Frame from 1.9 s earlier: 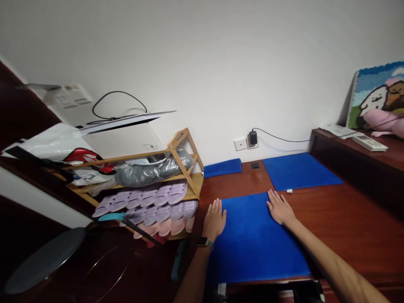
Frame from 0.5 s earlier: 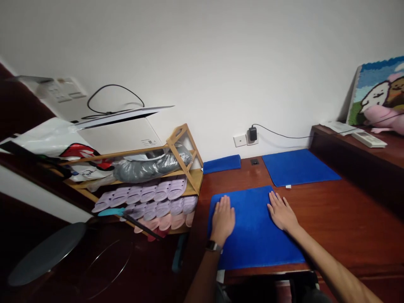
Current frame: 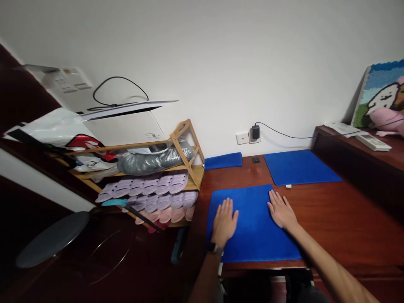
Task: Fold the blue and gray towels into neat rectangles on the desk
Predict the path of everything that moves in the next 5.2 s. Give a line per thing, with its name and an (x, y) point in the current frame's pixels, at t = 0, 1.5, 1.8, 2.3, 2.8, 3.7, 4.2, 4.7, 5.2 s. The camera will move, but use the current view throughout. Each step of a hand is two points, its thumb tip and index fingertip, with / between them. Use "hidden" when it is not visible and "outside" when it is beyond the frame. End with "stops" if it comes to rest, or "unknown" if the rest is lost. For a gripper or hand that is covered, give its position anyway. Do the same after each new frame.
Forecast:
left hand: (237, 212)/(233, 200) (216, 232)/(212, 218) (219, 231)/(216, 216) (254, 228)/(249, 211) (222, 234)/(214, 217) (265, 198)/(260, 190) (223, 199)/(218, 190) (235, 198)/(231, 188) (227, 201)/(224, 192)
right hand: (269, 203)/(270, 193) (276, 229)/(276, 213) (277, 237)/(278, 219) (277, 236)/(278, 219) (275, 223)/(278, 209) (267, 199)/(269, 189) stops

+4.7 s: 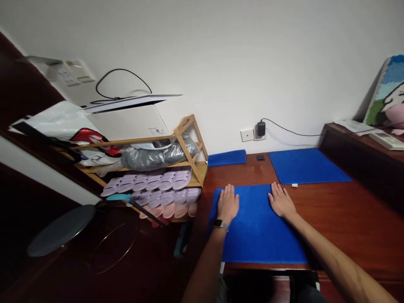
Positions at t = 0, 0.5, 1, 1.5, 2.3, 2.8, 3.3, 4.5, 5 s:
left hand: (239, 195)/(235, 185) (231, 199)/(228, 189) (220, 200)/(218, 189) (274, 204)/(269, 193) (217, 208)/(214, 197) (266, 222)/(261, 207) (218, 226)/(215, 211) stops
right hand: (269, 193)/(273, 184) (270, 194)/(272, 185) (272, 200)/(274, 190) (273, 202)/(274, 192) (276, 212)/(279, 200) (277, 215)/(279, 202) (278, 219)/(279, 205) (278, 221)/(279, 207) (280, 233)/(281, 216)

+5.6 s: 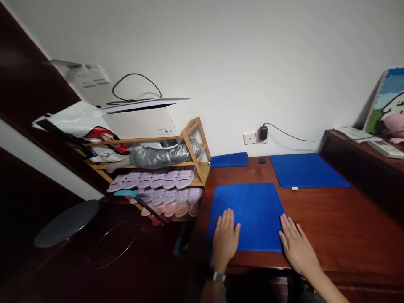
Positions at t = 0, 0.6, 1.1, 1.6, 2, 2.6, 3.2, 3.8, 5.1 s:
left hand: (238, 225)/(234, 211) (218, 229)/(214, 213) (217, 226)/(213, 214) (260, 210)/(254, 197) (226, 210)/(222, 198) (224, 214)/(220, 202) (241, 196)/(237, 187) (222, 197)/(220, 188) (218, 217)/(215, 206)
right hand: (279, 234)/(280, 218) (275, 212)/(277, 200) (272, 205)/(273, 195) (273, 206)/(273, 196) (273, 207)/(274, 197) (267, 195)/(269, 186) (268, 195)/(270, 187) (270, 203)/(272, 193) (275, 232)/(273, 215)

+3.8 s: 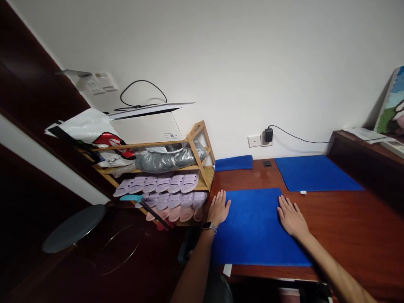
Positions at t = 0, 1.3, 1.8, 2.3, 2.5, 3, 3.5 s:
blue towel: (256, 226) (256, 226) (256, 226) (263, 240) (278, 241) outside (318, 144)
left hand: (228, 201)/(225, 191) (225, 222)/(221, 209) (222, 271)/(222, 254) (213, 281)/(222, 271) (214, 262)/(217, 252) (249, 220)/(253, 211) (279, 132)/(281, 131)
right hand: (278, 206)/(279, 196) (285, 238)/(282, 219) (301, 267)/(290, 251) unknown

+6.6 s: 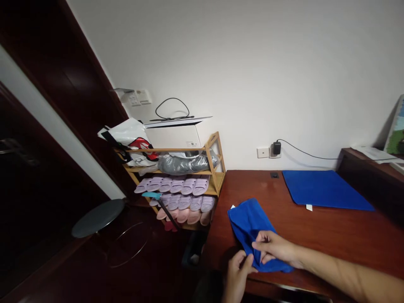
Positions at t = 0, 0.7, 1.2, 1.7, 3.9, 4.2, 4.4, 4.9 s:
blue towel: (256, 232) (280, 222) (286, 229) (311, 220) (329, 253) (301, 248) (292, 231) (291, 235)
left hand: (251, 251)/(252, 260) (187, 219)/(186, 217) (196, 246)/(195, 239) (198, 182)/(195, 189) (183, 182)/(179, 179) (219, 187)/(219, 188) (226, 195)/(227, 195) (235, 215)/(236, 208)
right hand: (251, 241)/(259, 244) (353, 199)/(353, 199) (390, 268)/(375, 254) outside unknown

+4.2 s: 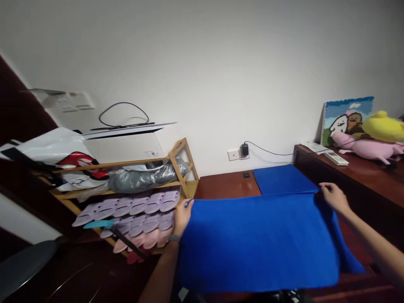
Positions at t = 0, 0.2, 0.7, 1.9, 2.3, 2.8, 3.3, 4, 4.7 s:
blue towel: (262, 241) (259, 229) (261, 234) stops
left hand: (191, 198)/(191, 199) (200, 205)/(202, 205) (210, 224)/(212, 217) (211, 218)/(209, 208) (211, 218)/(209, 208) (210, 216)/(207, 207) (226, 216)/(225, 206) (209, 219)/(206, 209) (209, 219)/(206, 209)
right hand: (325, 184)/(322, 184) (306, 194)/(304, 191) (321, 239)/(317, 227) (261, 207)/(261, 197) (245, 214)/(247, 204) (308, 208)/(312, 200) (238, 217)/(237, 207) (304, 208)/(307, 199) (232, 219)/(232, 209)

